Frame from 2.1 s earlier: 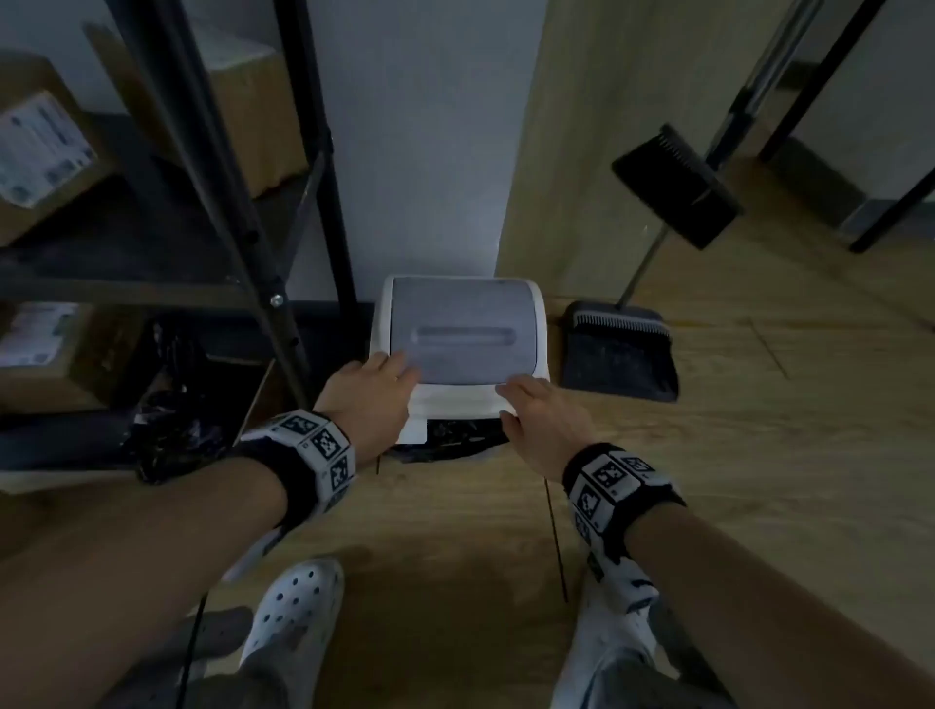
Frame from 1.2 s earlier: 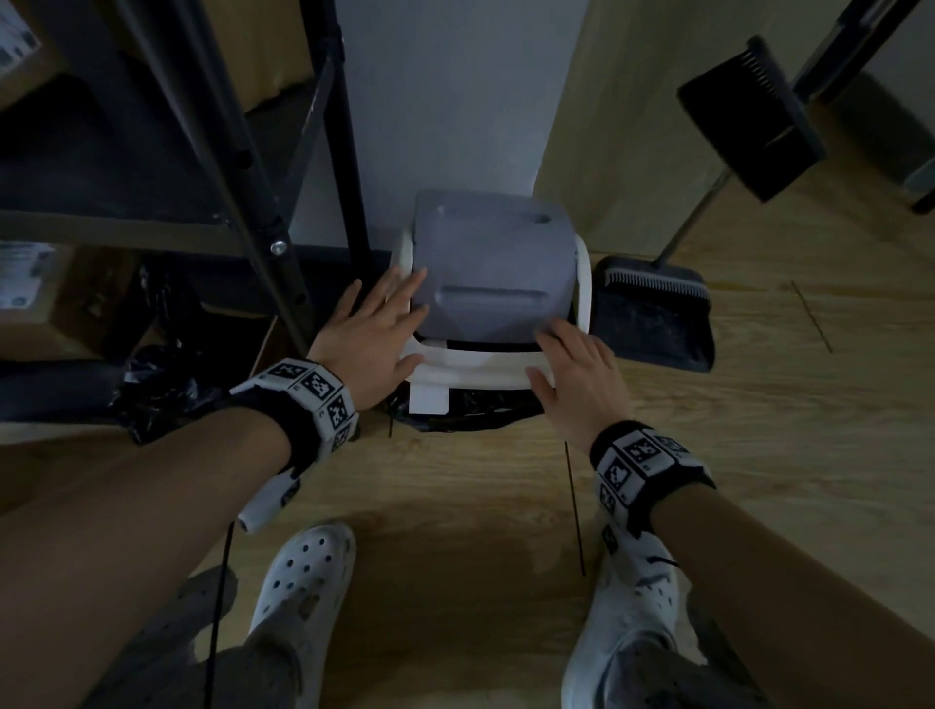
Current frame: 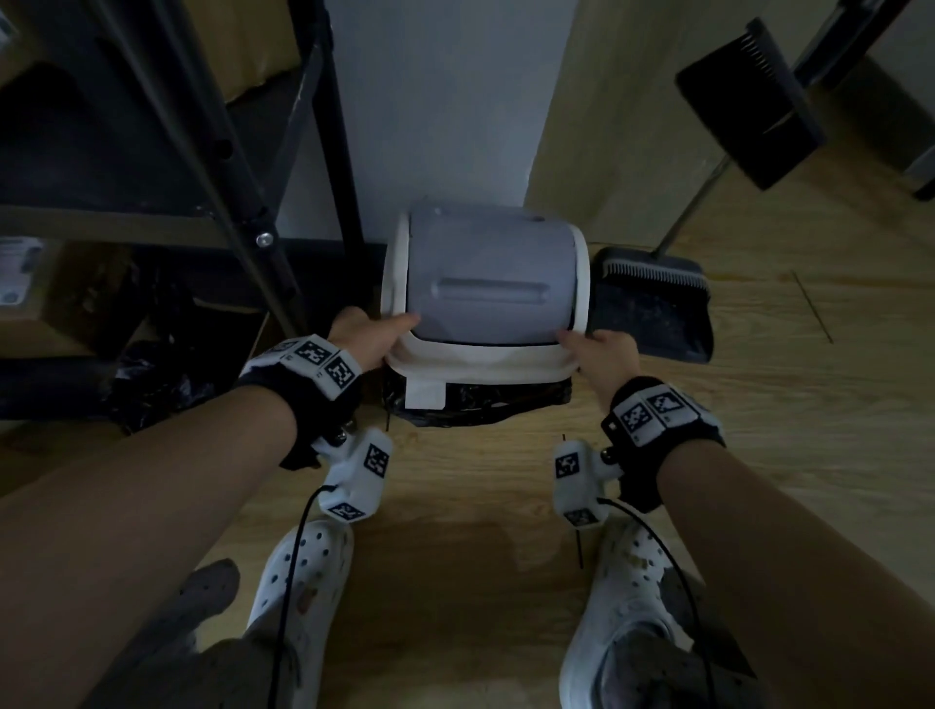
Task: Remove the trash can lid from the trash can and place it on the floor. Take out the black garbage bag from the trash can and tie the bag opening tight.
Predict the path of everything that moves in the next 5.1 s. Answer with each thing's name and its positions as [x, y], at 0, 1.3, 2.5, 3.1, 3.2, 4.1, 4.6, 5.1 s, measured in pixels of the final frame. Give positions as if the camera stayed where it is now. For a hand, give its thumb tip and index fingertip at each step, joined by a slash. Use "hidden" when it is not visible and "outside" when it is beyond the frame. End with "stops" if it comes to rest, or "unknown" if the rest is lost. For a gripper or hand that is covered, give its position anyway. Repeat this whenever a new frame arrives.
gray and white trash can lid: [488, 292] [551, 270] [709, 491] [709, 492] [596, 530] stops
white paper scrap: [425, 393] [425, 393] [425, 393] [425, 393] [425, 393] [425, 393] [427, 363] [426, 346]
left hand: [425, 311]/[399, 328] [451, 292]/[436, 294] [590, 498]/[570, 483] [559, 492]/[542, 481] [557, 491]/[542, 479] [424, 423]/[434, 411] [388, 398]/[417, 349] [394, 397]/[433, 353]
right hand: [559, 334]/[572, 350] [612, 335]/[617, 313] [691, 560]/[689, 549] [677, 560]/[686, 548] [691, 552]/[710, 544] [554, 453]/[550, 414] [461, 400]/[433, 353] [493, 429]/[461, 399]

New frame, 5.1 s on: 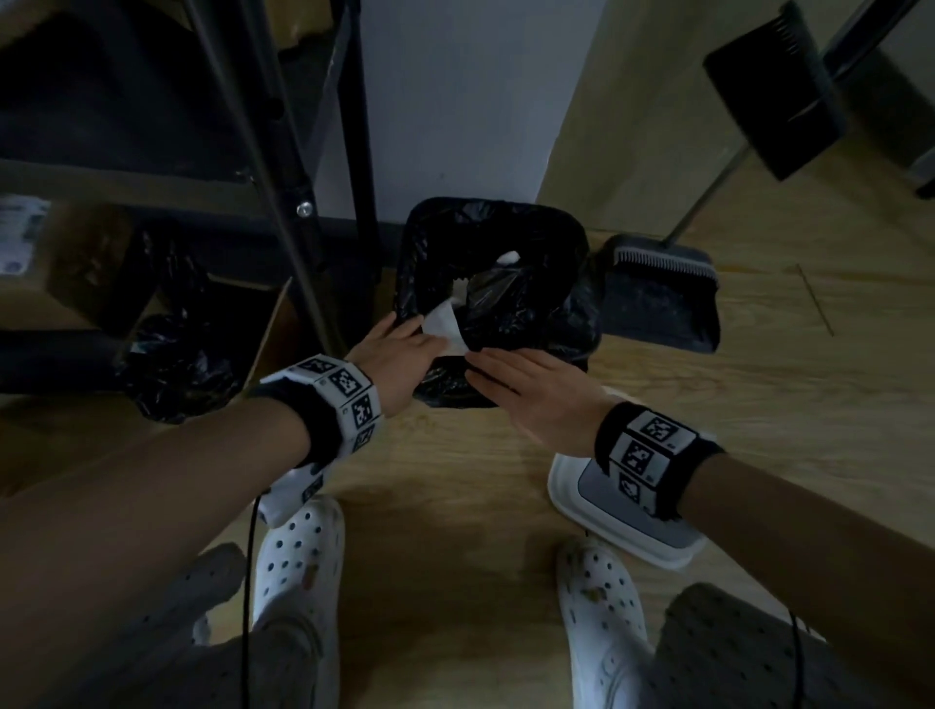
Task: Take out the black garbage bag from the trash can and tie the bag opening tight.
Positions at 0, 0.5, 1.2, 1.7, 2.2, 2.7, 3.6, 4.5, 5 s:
black garbage bag: [498, 292] [498, 292] [498, 292] [498, 292] [498, 298] [503, 287] [505, 272] [502, 274] [512, 271]
white paper scrap: [444, 327] [436, 309] [438, 315] [438, 315] [438, 315] [438, 315] hidden hidden hidden
left hand: [413, 378]/[453, 334] [401, 381]/[436, 321] [418, 383]/[430, 370] [407, 398]/[413, 397] [414, 383]/[421, 378] [417, 335]/[418, 337] [462, 255]/[480, 241] [411, 247]/[440, 223] [440, 245]/[445, 211]
right hand: [514, 411]/[481, 381] [456, 376]/[445, 325] [536, 382]/[525, 393] [561, 404]/[539, 412] [591, 368]/[572, 370] [614, 332]/[609, 339] [579, 269]/[587, 276] [581, 254]/[586, 250] [616, 224]/[609, 224]

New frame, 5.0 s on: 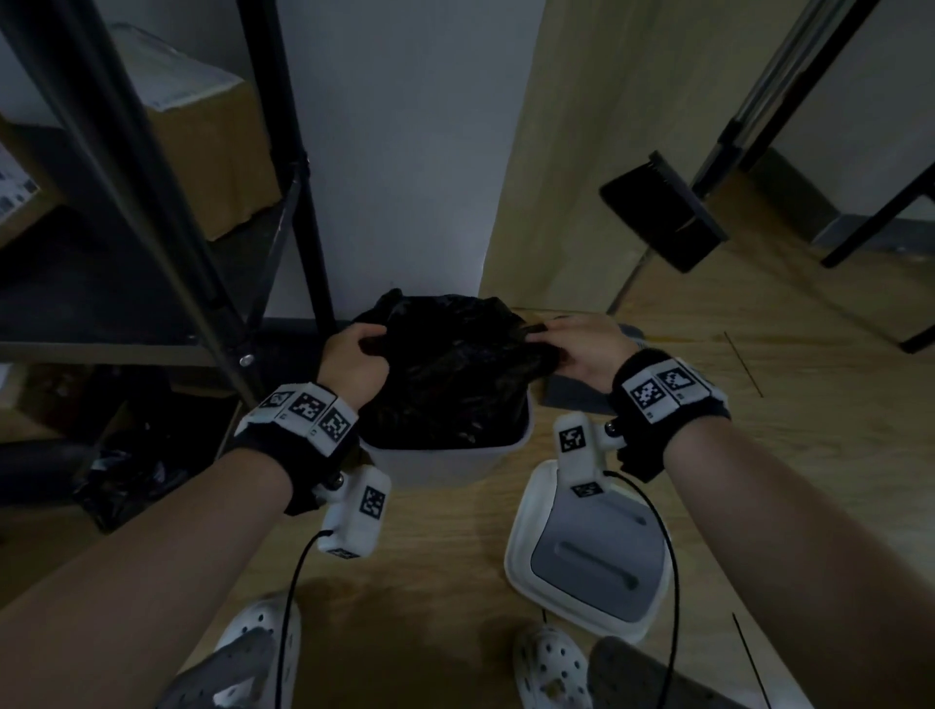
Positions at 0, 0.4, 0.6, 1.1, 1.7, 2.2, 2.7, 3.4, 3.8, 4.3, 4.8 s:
black garbage bag: [449, 370] [454, 362] [450, 365] [443, 373] [440, 368] [442, 371] [447, 373] [449, 372] [455, 368] [460, 370] [464, 382]
left hand: [378, 358]/[384, 327] [482, 379]/[489, 369] [466, 399]/[473, 388] [425, 396]/[437, 397] [423, 397]/[430, 393] [390, 384]/[392, 385] [446, 338]/[451, 330] [483, 365]/[481, 356] [384, 345]/[363, 327] [379, 357]/[398, 325] [419, 383]/[427, 392]
right hand: [524, 336]/[520, 335] [484, 356]/[482, 339] [483, 401]/[472, 388] [504, 355]/[494, 353] [496, 333]/[489, 329] [517, 398]/[504, 394] [465, 331]/[464, 372] [493, 377]/[478, 370] [531, 416]/[520, 415] [542, 423]/[529, 423] [583, 368]/[573, 367]

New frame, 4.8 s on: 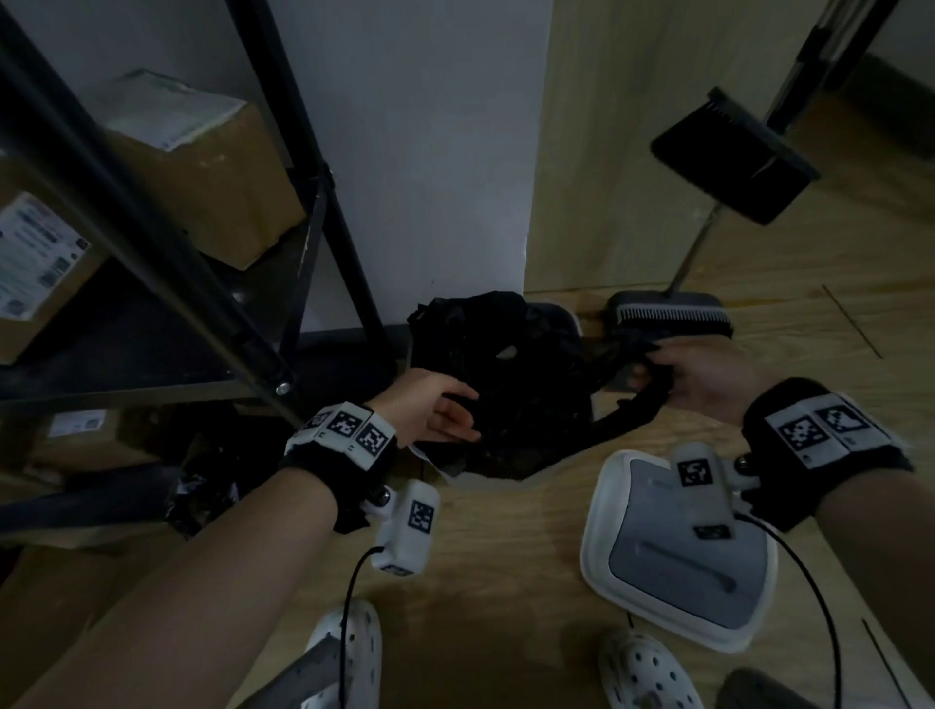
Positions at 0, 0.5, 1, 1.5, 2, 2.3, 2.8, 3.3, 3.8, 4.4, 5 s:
black garbage bag: [511, 384] [530, 372] [525, 370] [521, 381] [551, 376] [522, 384] [507, 379] [505, 384] [504, 391] stops
left hand: [465, 389]/[475, 397] [445, 344]/[447, 343] [446, 304]/[450, 307] [509, 342]/[461, 312] [501, 337]/[489, 352] [486, 307]/[481, 319] [491, 309]/[516, 283] [519, 312]/[516, 339] [517, 316]/[528, 323] [513, 337]/[515, 327] [504, 318]/[529, 306]
right hand: [647, 355]/[635, 355] [681, 359]/[675, 355] [670, 317]/[665, 320] [631, 338]/[625, 330] [684, 345]/[683, 340] [667, 314]/[675, 304] [541, 304]/[540, 292] [531, 282]/[519, 262] [512, 320]/[502, 303] [510, 343]/[508, 336] [511, 324]/[509, 320]

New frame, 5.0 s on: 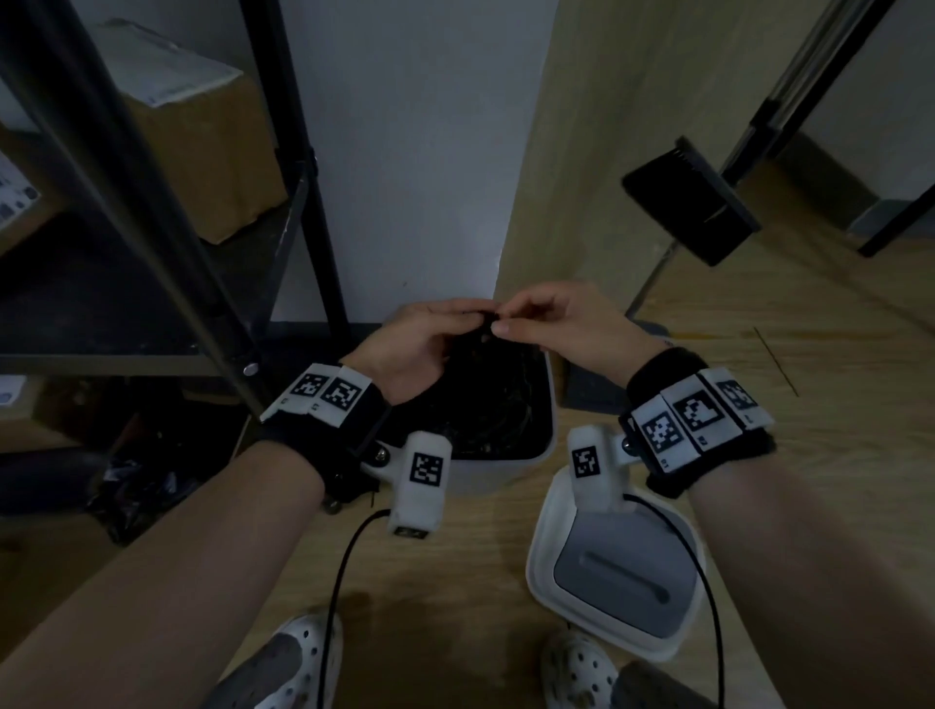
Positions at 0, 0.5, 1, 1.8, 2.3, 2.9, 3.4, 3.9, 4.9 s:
left hand: [483, 321]/[506, 313] [482, 351]/[482, 323] [487, 335]/[488, 321] [465, 340]/[470, 333] [459, 347]/[459, 339] [469, 369]/[469, 335] [471, 341]/[475, 355] [468, 315]/[483, 347] [496, 365]/[510, 335]
right hand: [490, 327]/[488, 323] [499, 297]/[479, 307] [494, 332]/[474, 329] [509, 340]/[499, 352] [505, 344]/[497, 355] [510, 347]/[500, 354] [500, 347]/[484, 354] [529, 336]/[517, 334] [464, 317]/[465, 330]

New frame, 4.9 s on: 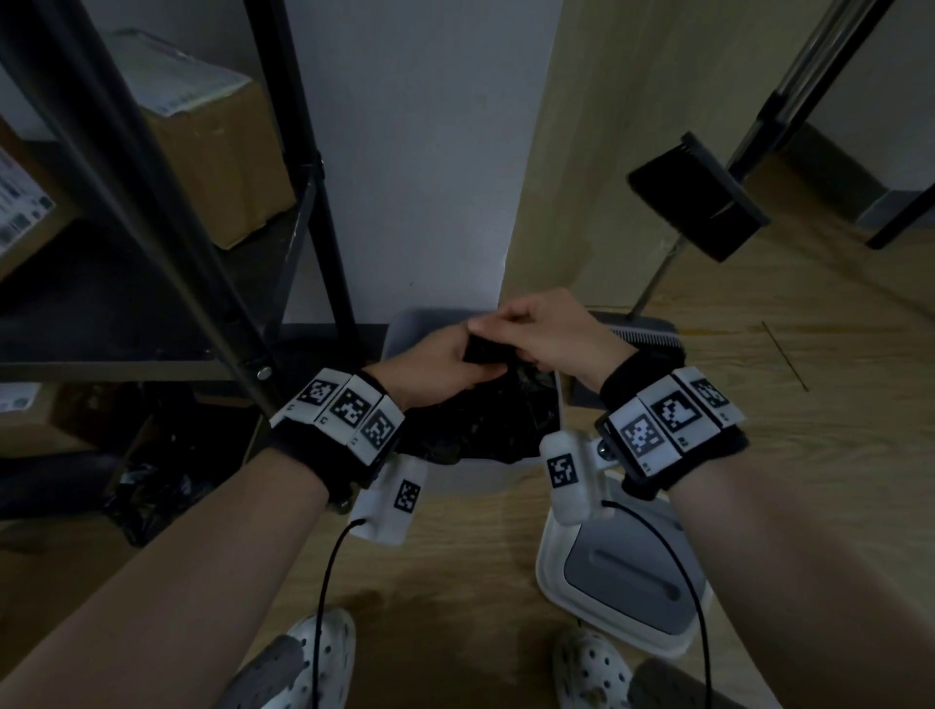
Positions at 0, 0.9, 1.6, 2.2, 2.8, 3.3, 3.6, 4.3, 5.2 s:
black garbage bag: [482, 405] [489, 401] [484, 398] [476, 406] [479, 390] [474, 392] [475, 392] [479, 394] [503, 404]
left hand: [505, 365]/[519, 335] [491, 343]/[504, 337] [478, 322]/[490, 324] [477, 366]/[476, 349] [453, 312]/[447, 317] [431, 344]/[435, 344] [409, 331]/[417, 345] [432, 354]/[430, 349] [517, 362]/[512, 358]
right hand: [473, 318]/[474, 331] [486, 319]/[501, 310] [484, 318]/[501, 310] [489, 351]/[471, 345] [528, 335]/[521, 328] [538, 357]/[531, 349] [562, 335]/[556, 343] [569, 377]/[569, 368] [507, 325]/[512, 330]

